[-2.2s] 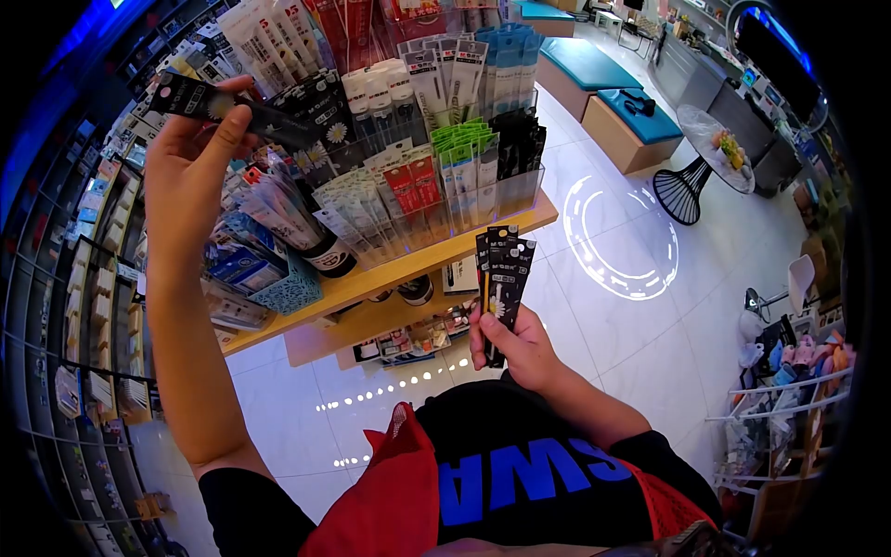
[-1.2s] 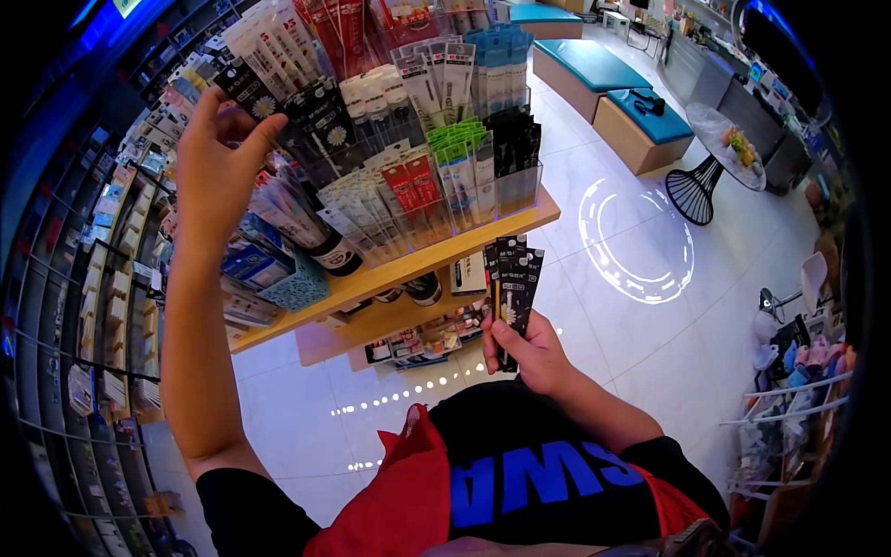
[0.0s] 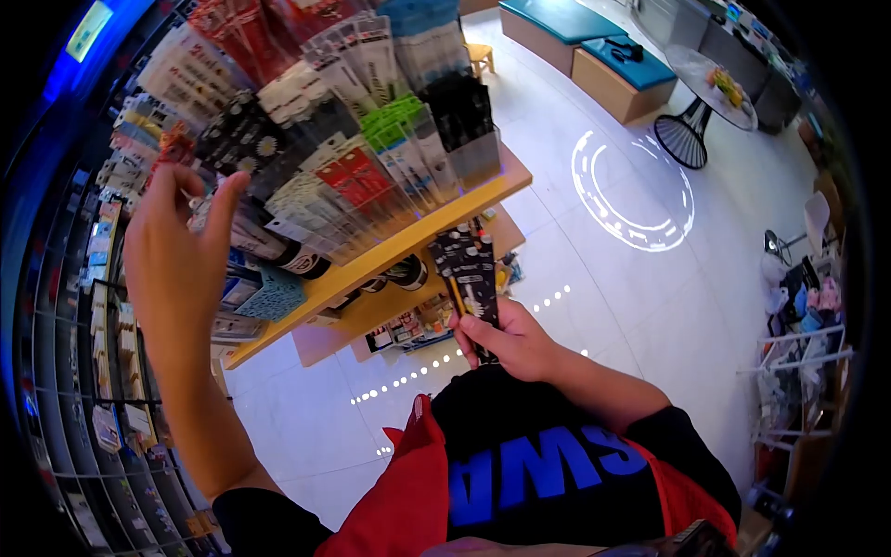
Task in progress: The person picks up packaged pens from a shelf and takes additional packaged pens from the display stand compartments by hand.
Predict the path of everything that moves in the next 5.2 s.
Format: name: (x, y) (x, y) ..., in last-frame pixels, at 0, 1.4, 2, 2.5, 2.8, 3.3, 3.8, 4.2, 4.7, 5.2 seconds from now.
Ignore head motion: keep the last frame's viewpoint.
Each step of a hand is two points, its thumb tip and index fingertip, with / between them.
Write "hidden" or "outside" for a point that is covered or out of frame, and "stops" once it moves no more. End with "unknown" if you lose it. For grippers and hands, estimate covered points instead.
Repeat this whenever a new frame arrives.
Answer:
black pack with yellow pen refill: (455, 292) (217, 149) (226, 142) (238, 143) (250, 148) (258, 149) stops
black pen refill pack: hidden hidden hidden hidden hidden hidden hidden (455, 291) (275, 235) (219, 162)
bunch of black pen refill packs: (473, 288) (491, 277) (493, 273) (502, 274) (501, 275) (492, 280) (488, 280) (477, 305) (497, 293) (501, 298)
left hand: (233, 184)/(196, 200) (171, 134)/(168, 116) (181, 136)/(187, 104) (209, 120)/(198, 106) (227, 124)/(214, 110) (252, 136)/(203, 74) (257, 141)/(215, 79) (460, 300)/(448, 292) (231, 231)/(232, 225) (168, 172)/(160, 155)
right hand: (466, 321)/(453, 327) (479, 298)/(461, 315) (482, 299)/(466, 311) (490, 298)/(475, 311) (489, 299)/(476, 312) (483, 307)/(470, 320) (481, 311)/(468, 328) (471, 329)/(450, 349) (487, 301)/(456, 322) (492, 305)/(464, 328)

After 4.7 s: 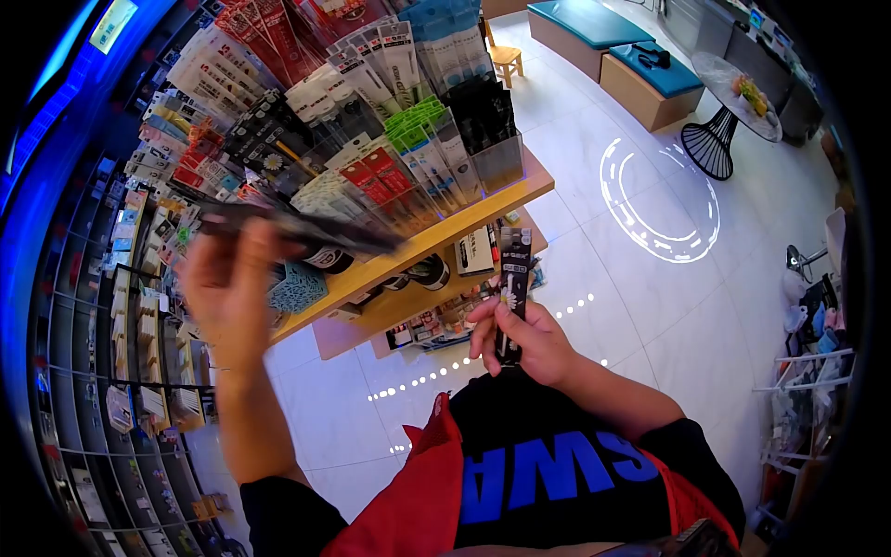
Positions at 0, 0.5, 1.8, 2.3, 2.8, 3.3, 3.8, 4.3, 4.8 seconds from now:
black pen refill pack: (299, 228) (247, 157) (272, 149) (281, 148) (281, 148) (281, 148) hidden hidden hidden
black pen refill pack: hidden hidden hidden hidden (485, 309) (473, 325) (441, 297) (373, 294) (202, 186)
bunch of black pen refill packs: (512, 295) (517, 301) (535, 298) (513, 288) (491, 318) (480, 332) (455, 303) (452, 281) (501, 276)
left hand: (256, 223)/(258, 218) (197, 165)/(190, 148) (271, 146)/(256, 134) (309, 154)/(282, 104) (473, 309)/(465, 311) (470, 339)/(476, 328) (433, 305)/(435, 306) (331, 274)/(326, 255) (178, 191)/(169, 167)
right hand: (502, 303)/(471, 322) (508, 307)/(479, 328) (523, 302)/(498, 322) (508, 312)/(487, 334) (482, 334)/(458, 349) (476, 346)/(454, 365) (458, 330)/(443, 338) (464, 306)/(442, 320) (505, 299)/(478, 315)

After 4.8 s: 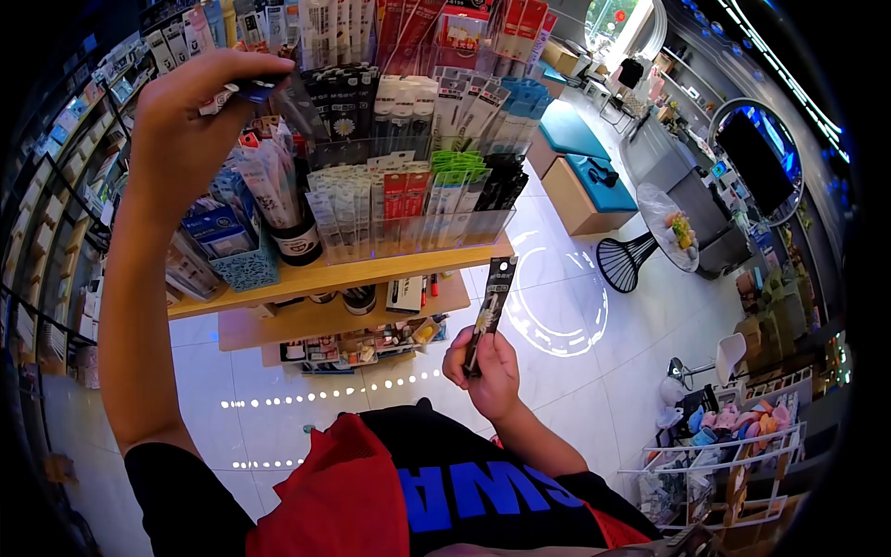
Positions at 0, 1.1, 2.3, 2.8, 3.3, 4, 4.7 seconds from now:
black pen refill pack: (290, 106) (313, 81) (327, 67) (325, 70) (318, 94) (316, 110) (310, 117)
bunch of black pen refill packs: (489, 315) (496, 328) (502, 337) (504, 341) (499, 337) (492, 331) (439, 213)
left hand: (252, 91)/(279, 60) (304, 59)/(324, 46) (332, 65)/(307, 54) (324, 67)/(317, 43) (310, 88)/(315, 58) (320, 122)/(325, 56) (372, 276)/(370, 273)
right hand: (488, 334)/(457, 342) (497, 348)/(467, 357) (502, 354)/(473, 366) (504, 358)/(475, 368) unknown

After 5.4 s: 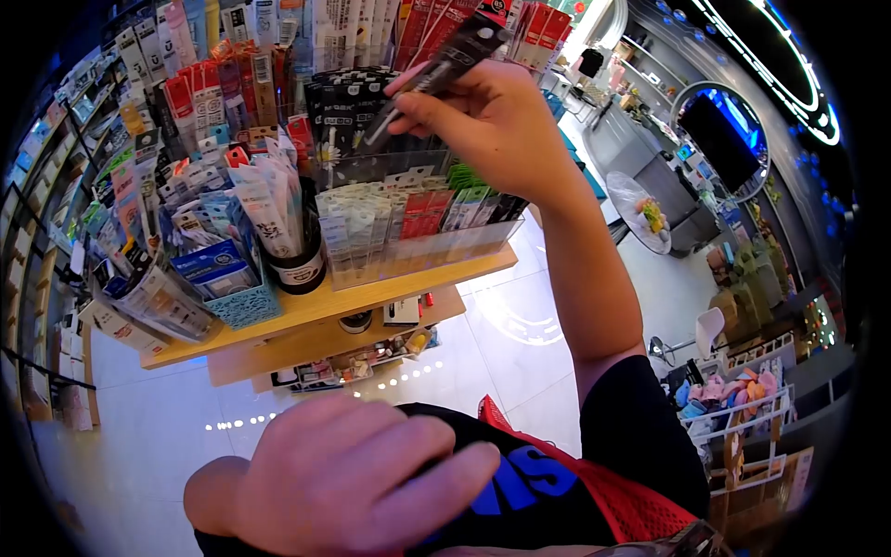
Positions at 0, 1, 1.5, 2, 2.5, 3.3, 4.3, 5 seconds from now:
bunch of black pen refill packs: (432, 79) (389, 81) (374, 113) (376, 132) (373, 130) hidden hidden hidden
left hand: (446, 471)/(477, 455) (370, 462)/(393, 442) (268, 439)/(271, 424) (257, 435)/(258, 421) (300, 437)/(322, 419) (436, 339)/(456, 333) (584, 313)/(568, 265) (585, 319)/(553, 264)
right hand: (409, 104)/(398, 95) (373, 103)/(402, 107) (365, 134)/(407, 141) (376, 133)/(404, 137) (325, 436)/(305, 403) (404, 451)/(413, 380) (637, 185)/(629, 167) (659, 28)/(644, 18)

